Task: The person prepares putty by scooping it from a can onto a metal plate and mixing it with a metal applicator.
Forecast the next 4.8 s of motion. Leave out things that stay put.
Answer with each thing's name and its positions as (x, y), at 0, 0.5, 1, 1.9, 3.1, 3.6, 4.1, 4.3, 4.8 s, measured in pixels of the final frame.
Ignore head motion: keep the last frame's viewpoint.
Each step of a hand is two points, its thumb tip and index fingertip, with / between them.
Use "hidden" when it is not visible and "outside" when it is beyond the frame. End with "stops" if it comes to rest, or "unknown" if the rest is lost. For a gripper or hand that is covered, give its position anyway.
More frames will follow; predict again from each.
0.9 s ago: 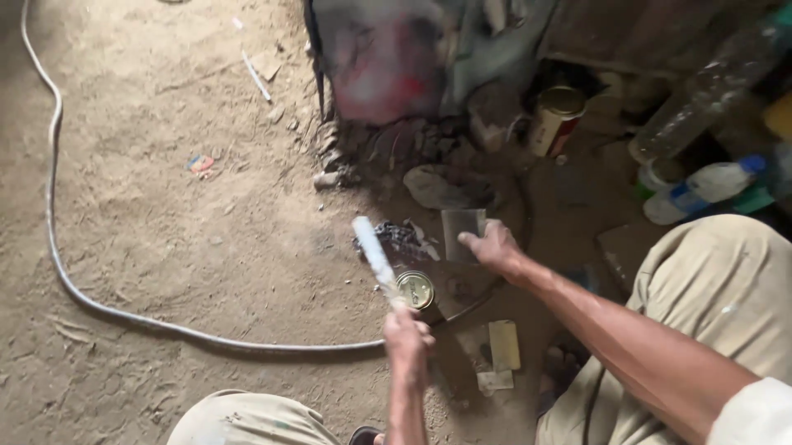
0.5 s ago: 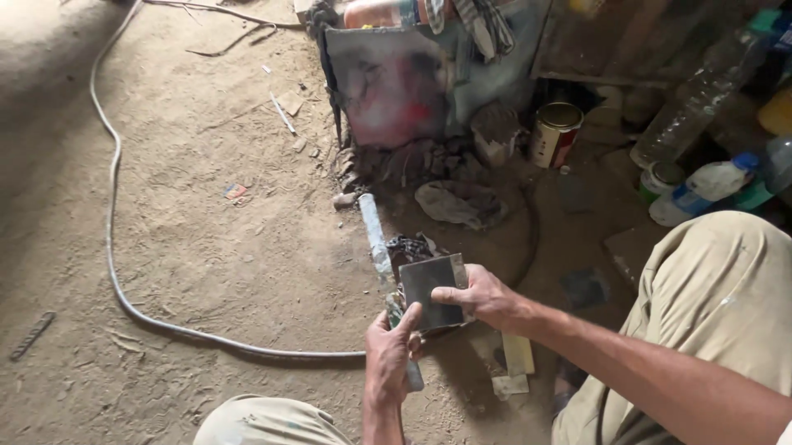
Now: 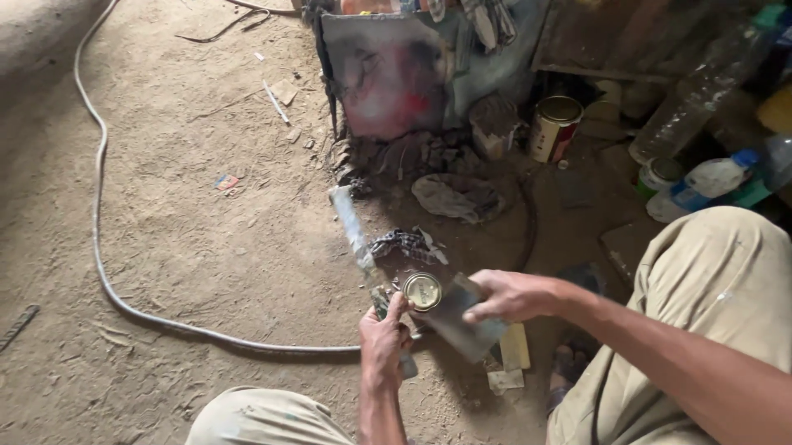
long narrow metal applicator strip: (374, 283) (453, 310) (441, 284) (407, 269) (428, 283) (449, 287) (463, 295) stops
square metal plate: (465, 320) (459, 276) (507, 218) (459, 278) (476, 238) (485, 228) stops
left hand: (403, 297)/(407, 311) (445, 315)/(459, 325) (447, 305)/(456, 307) (431, 287)/(433, 293) (431, 290)/(445, 312) (444, 297)/(456, 320) (461, 307)/(464, 333) (459, 307)/(460, 332) (456, 306)/(455, 330)
right hand: (460, 317)/(453, 313) (476, 281)/(456, 263) (515, 219)/(519, 204) (461, 278)/(450, 275) (475, 236)/(473, 231) (495, 224)/(495, 192) (494, 212)/(489, 219) (492, 218)/(489, 223) (496, 221)/(493, 227)

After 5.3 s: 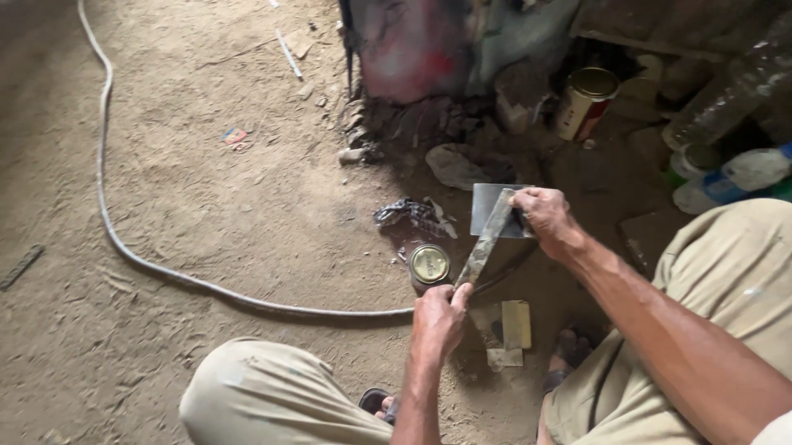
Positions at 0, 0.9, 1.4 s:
long narrow metal applicator strip: (469, 274) (436, 275) (439, 291)
square metal plate: (501, 210) (488, 210) (491, 334)
left hand: (466, 284)/(458, 303) (433, 265)/(439, 275) (405, 257)/(399, 244)
right hand: (511, 201)/(505, 204) (494, 211)/(520, 169) (492, 305)/(487, 302)

